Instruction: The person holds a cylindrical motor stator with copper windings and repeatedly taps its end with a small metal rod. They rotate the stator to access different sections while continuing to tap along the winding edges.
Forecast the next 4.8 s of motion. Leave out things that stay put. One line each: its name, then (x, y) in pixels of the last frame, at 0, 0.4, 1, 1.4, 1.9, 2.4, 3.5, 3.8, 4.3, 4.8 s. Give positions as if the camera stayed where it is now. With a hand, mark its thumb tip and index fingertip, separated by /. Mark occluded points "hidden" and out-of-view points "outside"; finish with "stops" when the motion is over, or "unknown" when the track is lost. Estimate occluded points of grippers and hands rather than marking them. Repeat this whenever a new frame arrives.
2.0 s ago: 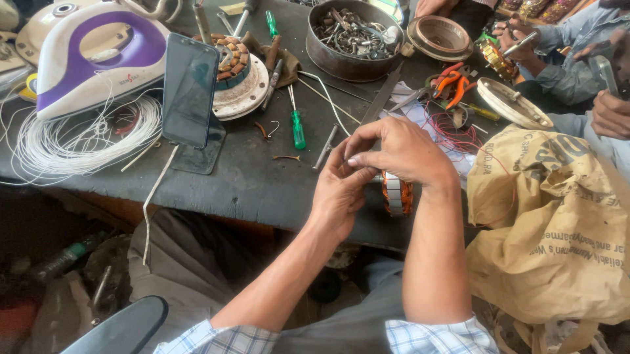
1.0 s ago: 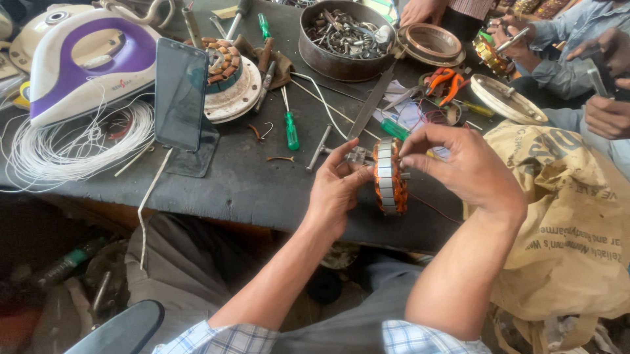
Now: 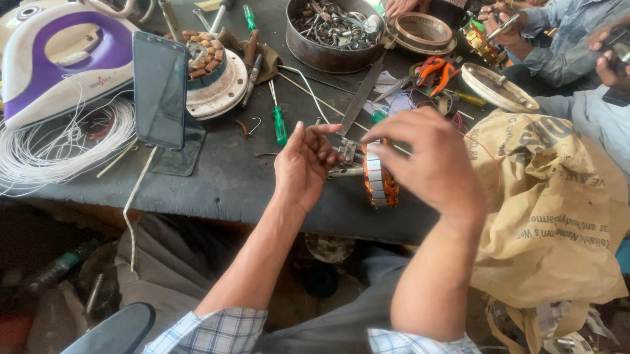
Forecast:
motor stator with copper windings and steel shaft: (380, 177) (382, 197) (381, 184) (380, 174) (379, 170) (382, 170) (379, 196) (382, 186) (381, 176) (381, 171)
left hand: (298, 122)/(337, 128) (275, 125)/(312, 117) (356, 162)/(342, 128) (366, 166)/(347, 128) (351, 151)/(344, 120) (294, 136)/(348, 142) (319, 154)/(338, 145) (345, 162)/(345, 132) (362, 166)/(342, 117) (361, 165)/(338, 108)
right hand: (370, 146)/(368, 136) (341, 166)/(341, 160) (337, 145)/(334, 137) (378, 137)/(377, 130) (399, 168)/(396, 158) (396, 175)/(390, 156) (332, 151)/(331, 147) (344, 141)/(342, 132) (378, 141)/(372, 137) (392, 148)/(393, 140)

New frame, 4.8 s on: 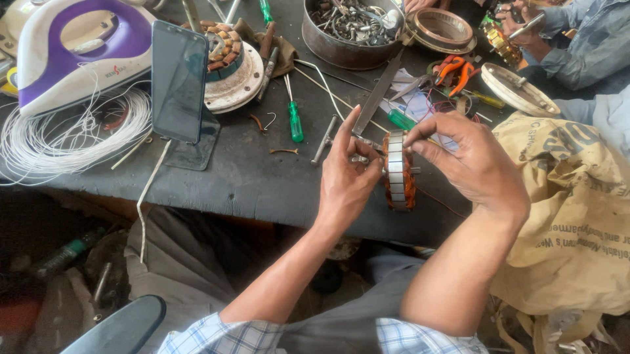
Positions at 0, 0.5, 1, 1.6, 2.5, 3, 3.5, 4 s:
motor stator with copper windings and steel shaft: (398, 171) (398, 170) (396, 168) (399, 170) (395, 187) (392, 178) stops
left hand: (376, 163)/(356, 104) (380, 163)/(364, 109) (367, 152)/(357, 111) (356, 165)/(347, 125) (301, 142)/(326, 132) (371, 168)/(359, 137) (374, 169)/(364, 136) (306, 125)/(362, 129)
right hand: (411, 148)/(411, 139) (416, 176)/(412, 164) (416, 176)/(409, 165) (431, 150)/(428, 137) (359, 167)/(353, 158) (356, 143)/(357, 134) (397, 156)/(400, 150) (414, 175)/(411, 163)

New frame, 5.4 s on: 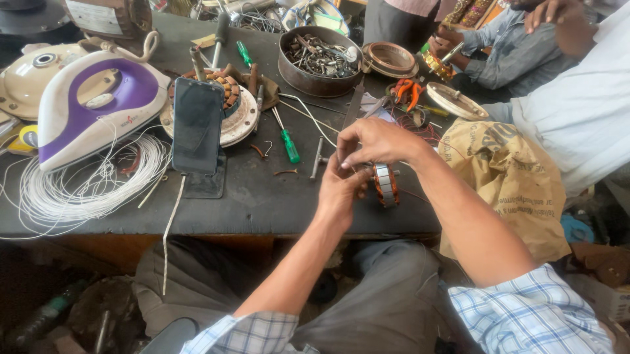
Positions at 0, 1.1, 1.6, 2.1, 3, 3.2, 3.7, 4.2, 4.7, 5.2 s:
left hand: (371, 171)/(354, 148) (328, 148)/(356, 135) (311, 144)/(360, 149) (326, 146)/(346, 152) (315, 156)/(312, 139) (358, 170)/(328, 149) (370, 168)/(341, 146) (369, 172)/(341, 146) (373, 170)/(347, 147) (368, 165)/(356, 140)
right hand: (345, 168)/(344, 159) (404, 171)/(399, 159) (405, 177)/(405, 169) (401, 162)/(400, 152) (359, 179)/(353, 174) (353, 169)/(350, 162) (353, 160)/(351, 153) (365, 148)/(364, 144) (389, 159)/(391, 152) (399, 171)/(405, 168)

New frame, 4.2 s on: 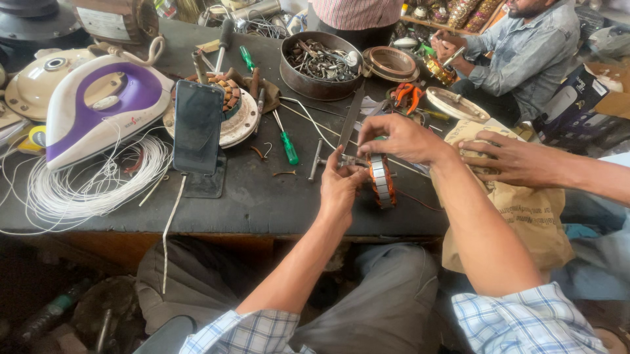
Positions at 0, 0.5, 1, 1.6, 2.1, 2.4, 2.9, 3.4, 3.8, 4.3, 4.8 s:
motor stator with copper windings and steel shaft: (381, 181) (382, 179) (384, 176) (384, 168) (389, 176) (387, 193) (387, 185) stops
left hand: (367, 173)/(340, 149) (371, 171)/(346, 149) (365, 166)/(354, 142) (347, 163)/(363, 150) (339, 162)/(355, 154) (339, 168)/(348, 154) (348, 184)/(339, 159) (346, 180)/(342, 167) (342, 176)/(344, 163) (361, 174)/(344, 154) (371, 175)/(347, 145)
right hand: (363, 150)/(361, 146) (386, 160)/(388, 153) (396, 172)/(402, 169) (394, 173)/(398, 169) (389, 153)/(390, 146) (366, 178)/(367, 169) (366, 180)/(357, 175) (353, 170)/(346, 166) (348, 167)/(343, 164) (364, 166)/(358, 160) (368, 164)/(363, 157)

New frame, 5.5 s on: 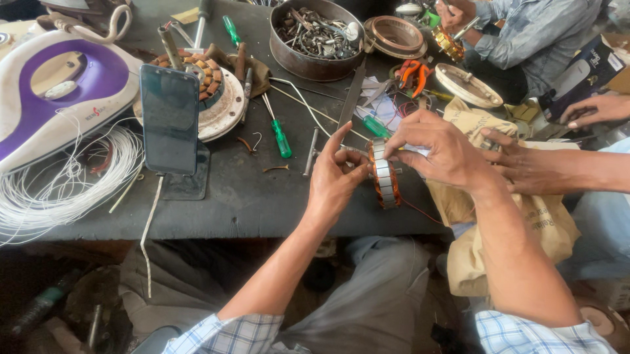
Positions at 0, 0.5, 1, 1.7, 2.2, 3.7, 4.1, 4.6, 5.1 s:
left hand: (371, 170)/(348, 123) (372, 169)/(359, 127) (381, 185)/(364, 136) (369, 178)/(367, 148) (359, 182)/(362, 156) (363, 173)/(333, 147) (362, 168)/(333, 137) (319, 145)/(354, 138) (307, 147)/(344, 161)
right hand: (394, 161)/(386, 151) (396, 172)/(396, 162) (402, 176)/(401, 171) (402, 181)/(399, 170) (397, 167)/(393, 153) (347, 158)/(346, 149) (386, 152)/(389, 144) (400, 178)/(397, 169) (398, 171)/(394, 163)

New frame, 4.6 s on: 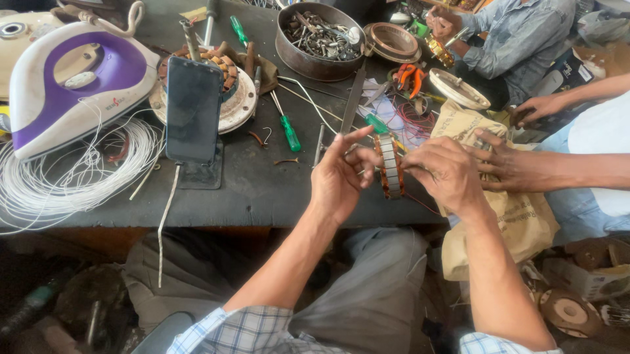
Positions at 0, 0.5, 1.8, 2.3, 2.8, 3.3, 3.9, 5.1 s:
motor stator with copper windings and steel shaft: (389, 167) (390, 168) (386, 167) (389, 153) (390, 161) (395, 168) (394, 163) (388, 185)
left hand: (336, 136)/(369, 131) (322, 139)/(354, 155) (374, 161)/(352, 133) (409, 184)/(380, 137) (442, 224)/(435, 186) (378, 187)/(375, 163) (347, 166)/(343, 163) (336, 148)/(332, 149)
right hand: (409, 170)/(407, 161) (409, 162)/(407, 154) (388, 135)/(387, 131) (412, 159)/(408, 149) (409, 168)/(408, 158) (409, 171)/(409, 161) (412, 171)/(411, 160) (360, 159)/(359, 152)

